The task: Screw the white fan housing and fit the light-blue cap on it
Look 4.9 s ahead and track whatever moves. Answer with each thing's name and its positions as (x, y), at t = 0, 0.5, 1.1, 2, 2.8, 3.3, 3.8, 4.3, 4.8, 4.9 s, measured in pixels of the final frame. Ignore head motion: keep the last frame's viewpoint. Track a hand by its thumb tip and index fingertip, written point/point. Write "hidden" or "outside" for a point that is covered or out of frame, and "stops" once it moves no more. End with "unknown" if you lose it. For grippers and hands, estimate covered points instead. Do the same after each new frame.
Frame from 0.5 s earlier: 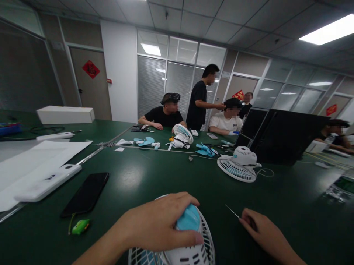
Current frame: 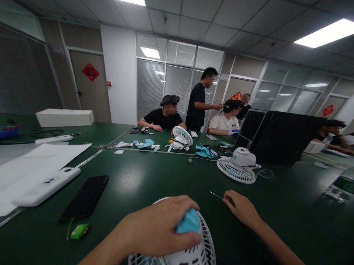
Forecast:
white fan with blue blades: (176, 252) (177, 252) (177, 252) (177, 247) (169, 244) (257, 235) (286, 223) (279, 222) (276, 220) (276, 220)
light-blue round cap: (188, 222) (189, 221) (188, 222) (187, 220) (192, 236) (301, 221) (307, 201) (293, 195) (290, 195) (289, 195)
screwdriver with translucent purple handle: (225, 200) (226, 206) (225, 216) hidden (227, 219) stops
left hand: (202, 242)/(202, 211) (202, 243)/(203, 213) (202, 245)/(203, 212) outside/(197, 218) (163, 236)/(171, 176) (171, 189)/(167, 178) (170, 191)/(168, 181) stops
right hand: (225, 200)/(226, 204) (226, 208)/(224, 208) (215, 202)/(218, 207) (174, 215)/(190, 221) outside/(168, 220) (290, 241)/(271, 195) (285, 199)/(287, 189) (279, 185)/(299, 200) (288, 185)/(293, 198) (282, 190)/(303, 205)

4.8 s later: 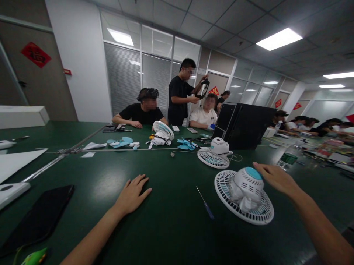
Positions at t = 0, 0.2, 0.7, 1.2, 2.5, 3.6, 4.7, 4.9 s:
white fan with blue blades: (244, 195) (244, 195) (244, 195) (244, 195) hidden (214, 193) (162, 239) (162, 239)
light-blue round cap: (253, 173) (252, 173) (261, 168) (276, 210) (276, 207) stops
right hand: (252, 165)/(255, 175) (247, 170)/(262, 179) (263, 162)/(266, 176) (271, 202)/(286, 217) unknown

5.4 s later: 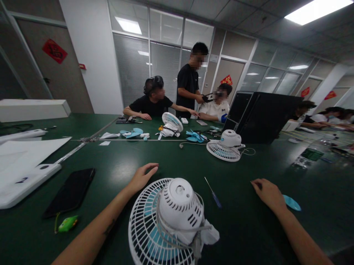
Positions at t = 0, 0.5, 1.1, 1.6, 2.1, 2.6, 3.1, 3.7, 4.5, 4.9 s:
white fan with blue blades: (171, 220) (171, 221) (171, 221) (170, 223) (171, 224) (171, 224) (171, 226) (173, 225) (172, 228) (172, 228)
screwdriver with translucent purple handle: (213, 192) (213, 192) (213, 192) (213, 192) (213, 192) (213, 192) (213, 192) (213, 192) (212, 163) (198, 165)
small metal screw: hidden hidden hidden (222, 176) (185, 200) (184, 198) (184, 199) (186, 204) stops
left hand: (158, 167)/(160, 166) (184, 191)/(188, 169) (183, 189)/(190, 184) (185, 231)/(191, 187) (182, 227)/(190, 187) (182, 225)/(190, 187) (184, 230)/(192, 189) (183, 231)/(190, 184) (179, 230)/(190, 187) (184, 230)/(191, 189)
right hand: (252, 183)/(251, 184) (268, 182)/(269, 187) (238, 182)/(239, 186) (222, 179)/(222, 177) (192, 201)/(185, 208) (188, 200)/(182, 203) (191, 209)/(186, 210) (211, 189)/(213, 180) (216, 167)/(220, 164) (205, 156)/(201, 145)

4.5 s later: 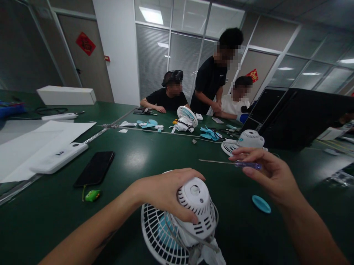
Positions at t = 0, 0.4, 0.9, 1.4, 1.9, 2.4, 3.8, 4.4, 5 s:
white fan with blue blades: (181, 219) (183, 213) (185, 210) (184, 211) (188, 208) (188, 209) (185, 211) stops
screwdriver with translucent purple handle: (233, 163) (224, 161) (218, 168) (215, 173) (219, 181) (217, 177) (222, 183) (223, 187) (228, 185)
small metal screw: (201, 200) (201, 201) (204, 189) (203, 189) hidden hidden hidden hidden hidden
left hand: (192, 223)/(205, 184) (198, 225)/(206, 185) (197, 223)/(206, 186) (197, 225)/(204, 191) (211, 205)/(213, 197) (211, 201)/(208, 204) (206, 204)/(207, 205) (208, 208)/(203, 206) (208, 208)/(206, 205)
right hand: (238, 167)/(244, 165) (234, 152)/(230, 140) (222, 167)/(228, 145) (208, 176)/(220, 150) (219, 180)/(237, 155) (220, 174)/(227, 153) (219, 186)/(229, 161) (230, 182)/(225, 172) (222, 185)/(226, 178)

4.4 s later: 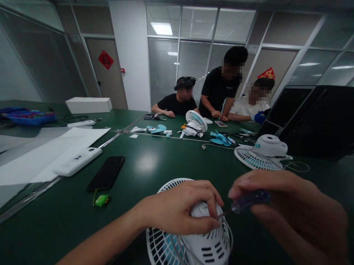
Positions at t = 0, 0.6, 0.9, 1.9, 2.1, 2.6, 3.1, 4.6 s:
white fan with blue blades: (190, 232) (191, 229) (191, 232) (193, 230) (192, 228) (188, 234) (189, 228) (209, 233)
light-blue round cap: hidden hidden (315, 237) (315, 237) (315, 237) (289, 213) (217, 210) (221, 209)
screwdriver with translucent purple handle: (238, 206) (247, 204) (292, 171) (247, 233) stops
left hand: (220, 230)/(214, 227) (220, 230)/(217, 227) (219, 228)/(217, 228) (216, 221)/(221, 221) (214, 222)/(222, 220) (217, 216)/(225, 217) (199, 173)/(206, 174) (206, 200)/(207, 203)
right hand: (246, 203)/(240, 190) (237, 206)/(241, 197) (295, 162)/(298, 166) (236, 201)/(239, 204) (265, 203)/(268, 191) (270, 202)/(268, 187) (204, 222)/(199, 170) (212, 254)/(189, 183)

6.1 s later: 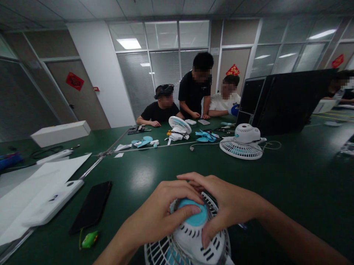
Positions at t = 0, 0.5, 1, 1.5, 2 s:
white fan with blue blades: (189, 236) (189, 235) (191, 235) (184, 233) (199, 239)
light-blue round cap: (193, 213) (193, 219) (196, 211) (191, 206) (236, 211)
left hand: (202, 210)/(207, 207) (203, 210)/(208, 228) (201, 213)/(209, 203) (170, 177)/(172, 175) (159, 172)/(156, 182)
right hand: (207, 251)/(175, 180) (209, 256)/(174, 181) (209, 257)/(174, 174) outside/(173, 179) (243, 264)/(213, 193)

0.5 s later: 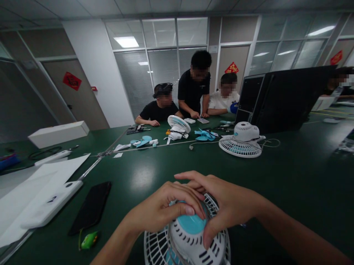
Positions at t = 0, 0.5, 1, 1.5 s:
white fan with blue blades: (188, 235) (190, 234) (183, 233) (198, 239)
light-blue round cap: (191, 219) (195, 211) (190, 206) (236, 210)
left hand: (202, 210)/(207, 227) (200, 213)/(208, 202) (169, 177)/(171, 175) (158, 172)/(156, 182)
right hand: (208, 256)/(173, 180) (208, 257)/(173, 174) outside/(171, 179) (242, 263)/(211, 192)

